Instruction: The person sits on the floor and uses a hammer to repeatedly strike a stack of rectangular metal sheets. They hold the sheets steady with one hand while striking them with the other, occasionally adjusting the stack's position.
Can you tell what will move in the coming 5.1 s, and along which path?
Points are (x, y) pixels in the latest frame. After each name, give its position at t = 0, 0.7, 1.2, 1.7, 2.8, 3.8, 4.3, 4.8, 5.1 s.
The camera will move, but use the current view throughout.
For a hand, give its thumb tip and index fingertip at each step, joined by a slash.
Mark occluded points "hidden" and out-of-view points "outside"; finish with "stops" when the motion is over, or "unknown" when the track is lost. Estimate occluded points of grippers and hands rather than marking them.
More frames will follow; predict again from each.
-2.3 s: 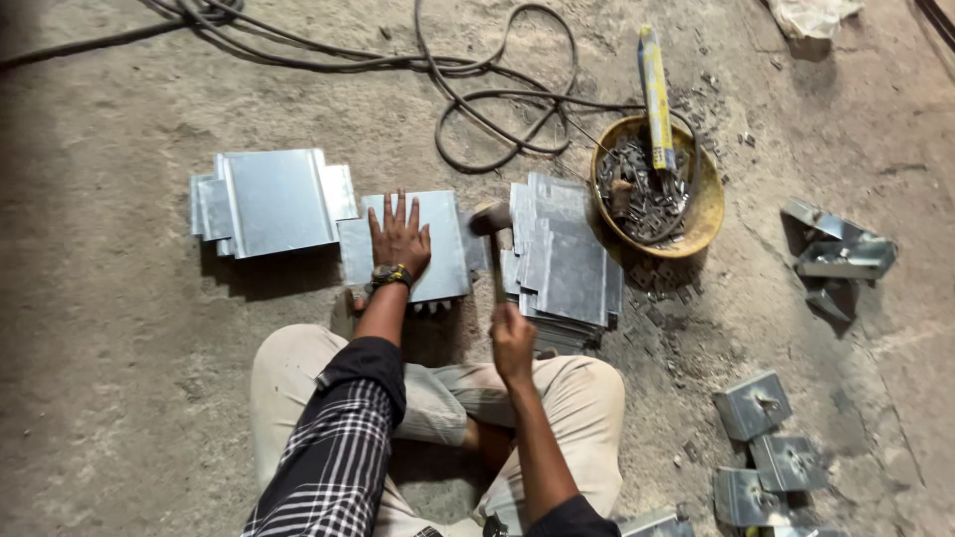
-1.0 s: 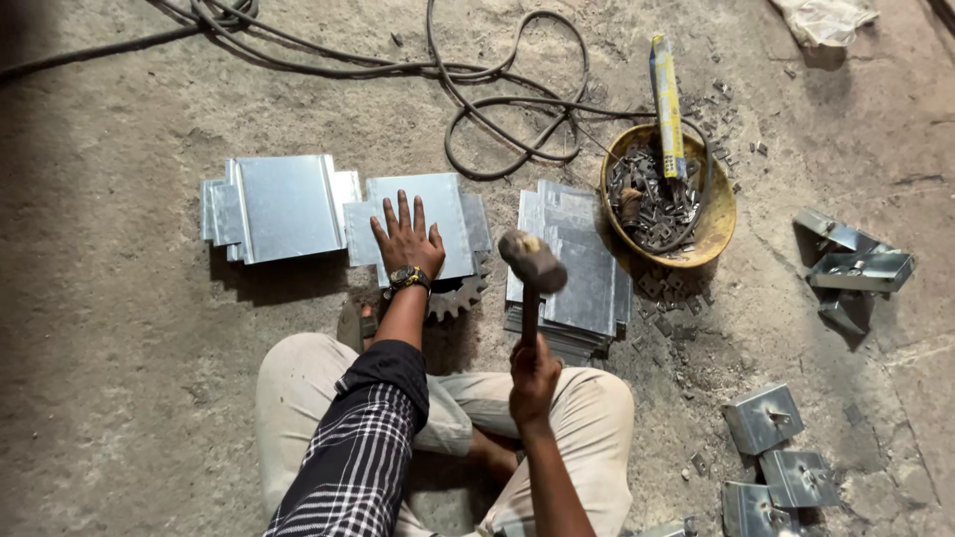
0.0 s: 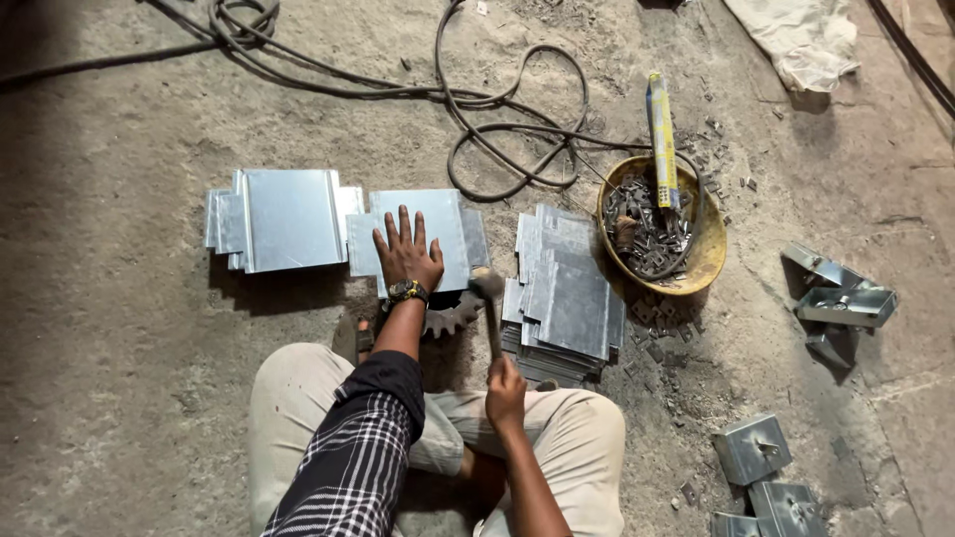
wooden-handled hammer: (491, 313) (522, 301) (514, 294) (540, 272) (521, 261) (522, 291) (518, 299) (516, 303) (518, 287)
notched galvanized metal sheet: (416, 243) (415, 252) (415, 250) (419, 286) (420, 306) (418, 292) (416, 288) (417, 275) (418, 272)
left hand: (435, 242)/(418, 211) (436, 252)/(419, 219) (437, 253)/(421, 220) (440, 290)/(428, 256) (438, 311)/(426, 276) (434, 297)/(423, 264) (432, 292)/(422, 259) (435, 278)/(426, 246) (434, 274)/(425, 243)
right hand: (502, 355)/(491, 367) (517, 359)/(505, 371) (513, 347)/(500, 357) (537, 338)/(520, 345) (514, 321)/(505, 334) (514, 341)/(506, 348) (508, 338)/(500, 342) (505, 343)/(496, 348) (515, 341)/(506, 358)

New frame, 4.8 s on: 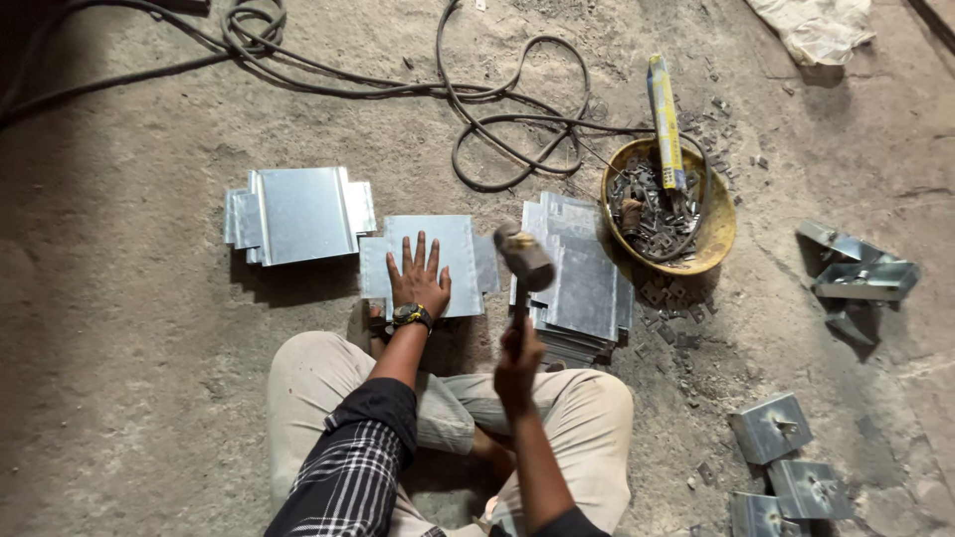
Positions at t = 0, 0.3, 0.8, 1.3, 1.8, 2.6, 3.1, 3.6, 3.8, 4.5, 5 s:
wooden-handled hammer: (522, 288) (525, 274) (516, 251) (539, 282) (532, 285) (516, 291) (530, 274) (505, 272) (504, 265) (500, 262) (486, 271)
notched galvanized metal sheet: (428, 267) (429, 264) (429, 260) (428, 255) (428, 252) (425, 243) (433, 284) (434, 294) stops
left hand: (445, 269)/(435, 239) (444, 266)/(435, 236) (443, 261)/(436, 230) (443, 259)/(434, 227) (444, 254)/(435, 222) (443, 244)/(433, 213) (449, 288)/(439, 257) (449, 298)/(439, 267) (447, 303)/(438, 271) (449, 298)/(441, 267) (449, 295)/(442, 265)
right hand: (513, 327)/(505, 333) (524, 326)/(515, 343) (522, 309)/(512, 324) (539, 333)/(531, 346) (523, 338)/(520, 341) (520, 344)/(514, 356) (523, 325)/(509, 334) (505, 321)/(499, 327) (512, 317)/(501, 329) (507, 311)/(497, 321) (501, 311)/(497, 321)

